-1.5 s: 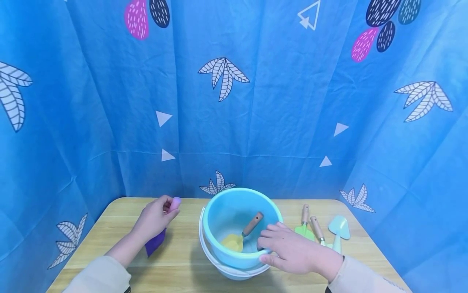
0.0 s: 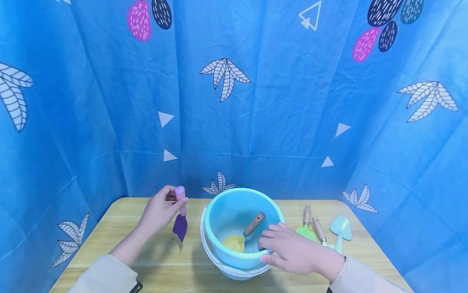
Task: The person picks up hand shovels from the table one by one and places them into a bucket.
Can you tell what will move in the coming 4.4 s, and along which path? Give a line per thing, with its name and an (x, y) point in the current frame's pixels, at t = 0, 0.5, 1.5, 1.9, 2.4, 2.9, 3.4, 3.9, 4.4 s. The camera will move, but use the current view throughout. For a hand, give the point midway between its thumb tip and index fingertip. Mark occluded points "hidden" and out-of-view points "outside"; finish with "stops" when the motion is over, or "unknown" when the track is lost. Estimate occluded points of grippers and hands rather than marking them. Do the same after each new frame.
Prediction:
purple shovel with pink handle: (182, 216) (184, 208) (188, 188) (192, 181) (202, 176) (219, 186) (229, 201) (231, 217) (229, 228)
left hand: (179, 197) (181, 189) (182, 166) (185, 158) (196, 152) (215, 162) (227, 179) (232, 197) (234, 212)

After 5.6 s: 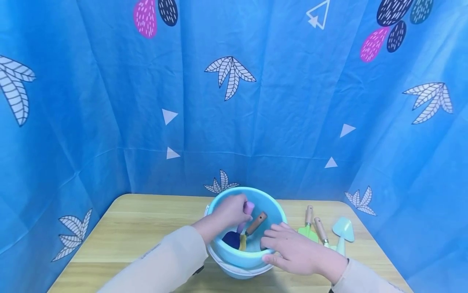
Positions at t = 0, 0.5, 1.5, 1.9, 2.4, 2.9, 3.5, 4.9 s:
left hand: (247, 216) (249, 212) (252, 209) (252, 211) (249, 210) (242, 206) (240, 213) (233, 247)

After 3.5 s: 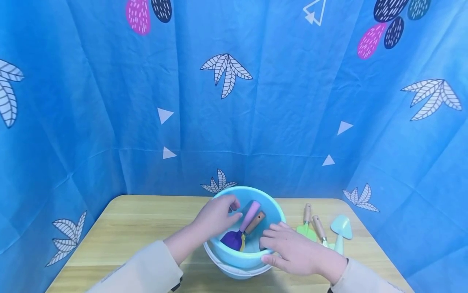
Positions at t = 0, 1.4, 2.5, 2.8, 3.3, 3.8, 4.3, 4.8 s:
left hand: (238, 213) (231, 249) (229, 256) stops
right hand: (260, 258) (259, 258) (260, 259) (259, 258) (263, 254) (272, 244) (287, 229) (296, 224)

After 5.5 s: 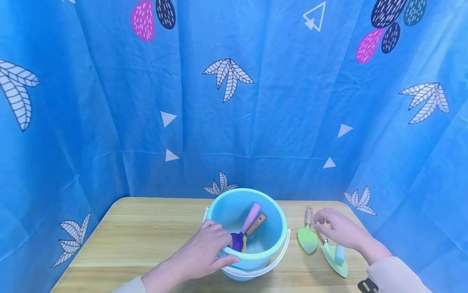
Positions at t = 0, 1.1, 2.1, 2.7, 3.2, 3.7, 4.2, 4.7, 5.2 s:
light blue plastic shovel: (341, 243) (341, 243) (343, 237) (342, 236) (341, 240) (342, 240) (342, 231) (342, 226) (345, 229)
right hand: (311, 225) (332, 247) (341, 260) (336, 255) (333, 252) (330, 247) (331, 237) (333, 230) (335, 224)

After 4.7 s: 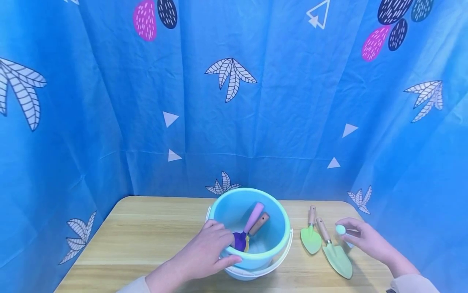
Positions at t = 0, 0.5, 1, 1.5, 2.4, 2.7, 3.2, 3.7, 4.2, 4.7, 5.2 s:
light blue plastic shovel: (346, 236) (345, 233) (345, 231) (348, 228) (349, 215) (345, 211) (338, 205) (334, 199) (328, 194) (314, 192) (292, 200)
right hand: (336, 230) (338, 224) (341, 219) (350, 215) (359, 204) (356, 199) (353, 193) (353, 187) (349, 182) (335, 179) (308, 188)

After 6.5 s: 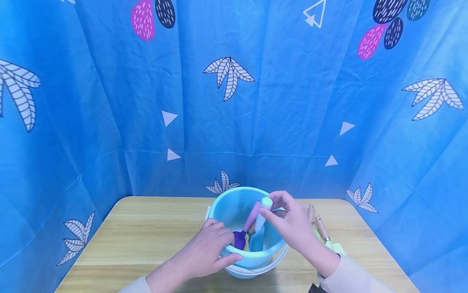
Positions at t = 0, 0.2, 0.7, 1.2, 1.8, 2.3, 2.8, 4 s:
light blue plastic shovel: (260, 225) (257, 228) (253, 234) (252, 234) (249, 234) (246, 231) stops
right hand: (261, 206) (256, 211) (248, 221) (247, 223) (245, 220) (241, 216) (242, 215) (243, 211)

